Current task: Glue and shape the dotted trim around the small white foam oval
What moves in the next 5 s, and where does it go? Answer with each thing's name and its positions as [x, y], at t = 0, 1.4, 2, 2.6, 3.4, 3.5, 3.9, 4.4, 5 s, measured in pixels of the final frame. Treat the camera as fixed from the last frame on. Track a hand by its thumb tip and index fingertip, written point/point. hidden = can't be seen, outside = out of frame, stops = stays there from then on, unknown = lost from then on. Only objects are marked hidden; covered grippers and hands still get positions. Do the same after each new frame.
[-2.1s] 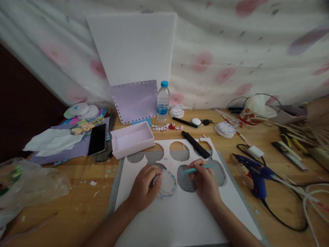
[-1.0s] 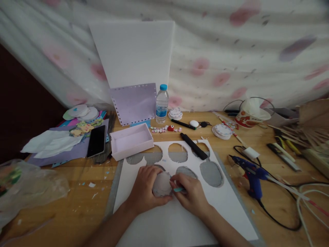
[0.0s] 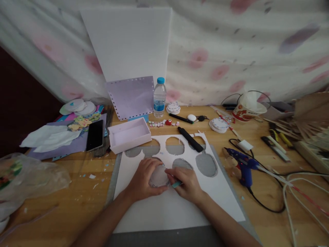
white foam oval with blue dotted trim: [159, 177] [160, 176] [161, 173] [162, 174] [160, 174] [160, 176] [162, 187] stops
teal tweezers: [176, 184] [179, 170] [180, 168] [181, 166] [183, 160] [181, 159] [177, 158] [176, 158] [180, 160]
left hand: [167, 188]/[164, 165] [166, 186]/[165, 164] [166, 185]/[167, 160] [167, 184]/[166, 162] [157, 183]/[164, 160] [149, 167]/[161, 159] [153, 161]/[159, 161] [155, 163]/[161, 163] [156, 163]/[158, 161]
right hand: [170, 177]/[166, 175] [168, 170]/[172, 176] [169, 168]/[173, 175] [173, 164]/[175, 173] [178, 158]/[179, 158] [177, 159]/[178, 158] [175, 158]/[174, 157] [174, 157]/[173, 158] [177, 160]/[177, 160]

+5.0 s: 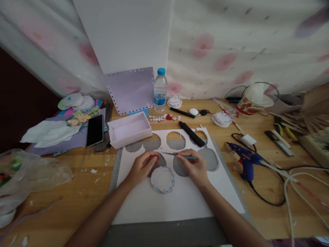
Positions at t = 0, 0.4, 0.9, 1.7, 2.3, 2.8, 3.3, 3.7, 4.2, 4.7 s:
teal tweezers: [181, 156] [178, 161] [179, 161] [187, 157] [162, 165] [144, 171] [144, 173] [145, 178] [147, 180] [148, 179]
blue hot glue gun: [246, 157] [246, 157] [246, 157] [246, 157] [246, 157] [246, 157] [221, 153] [203, 150] [185, 157] [186, 155]
left hand: [157, 158]/[159, 157] [158, 161]/[161, 161] [159, 161]/[162, 165] [157, 160]/[162, 161] [150, 156]/[151, 165] [147, 154]/[148, 165] [149, 155]/[149, 167] [154, 161]/[150, 173] [156, 163]/[152, 176] [156, 164]/[153, 177]
right hand: [177, 155]/[178, 156] [172, 161]/[172, 160] [173, 162]/[173, 161] [183, 157]/[184, 157] [148, 169]/[151, 174] [239, 178]/[244, 172] unknown

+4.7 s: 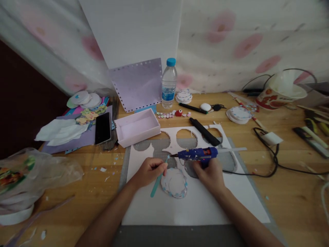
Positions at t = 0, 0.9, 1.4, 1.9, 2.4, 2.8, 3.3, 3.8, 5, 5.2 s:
teal tweezers: [158, 180] [158, 181] [157, 182] [156, 185] [191, 189] [216, 156] [202, 159] [201, 160] [198, 159] [198, 159]
blue hot glue gun: [198, 154] [196, 155] [267, 162] stops
left hand: [166, 164]/[163, 177] [166, 165]/[163, 178] [165, 166]/[163, 178] [161, 163]/[163, 178] [186, 159]/[180, 177] [178, 176]/[179, 172] [175, 166]/[175, 170] stops
right hand: [196, 160]/[200, 164] [195, 160]/[197, 158] [256, 165]/[262, 163] [273, 205]/[275, 198] [190, 180]/[181, 178] [208, 154]/[211, 155] [199, 158]/[202, 159] [197, 160]/[199, 160] [194, 159]/[198, 159] [193, 159]/[198, 160]

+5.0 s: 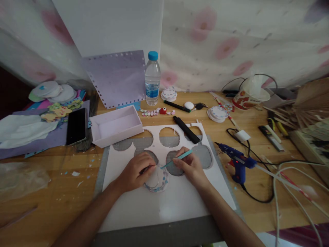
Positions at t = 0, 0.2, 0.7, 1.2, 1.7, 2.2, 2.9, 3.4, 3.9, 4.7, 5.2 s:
teal tweezers: [178, 158] [178, 158] [183, 152] [166, 148] [177, 155] [178, 154] [173, 157] [174, 157] [175, 155] [176, 154] [178, 153]
left hand: [155, 168]/[155, 171] [155, 168]/[156, 171] [154, 170]/[155, 175] [145, 161]/[151, 165] [148, 154]/[151, 153] [147, 153]/[150, 154] [151, 156]/[152, 157] stops
right hand: [173, 158]/[177, 158] [173, 158]/[178, 159] [179, 153]/[182, 153] [162, 147]/[162, 148] [172, 155]/[173, 156] [173, 154]/[174, 154] [168, 157]/[170, 157] [169, 157]/[171, 158] [169, 155]/[172, 154] [170, 156]/[174, 155] [173, 155]/[177, 154]

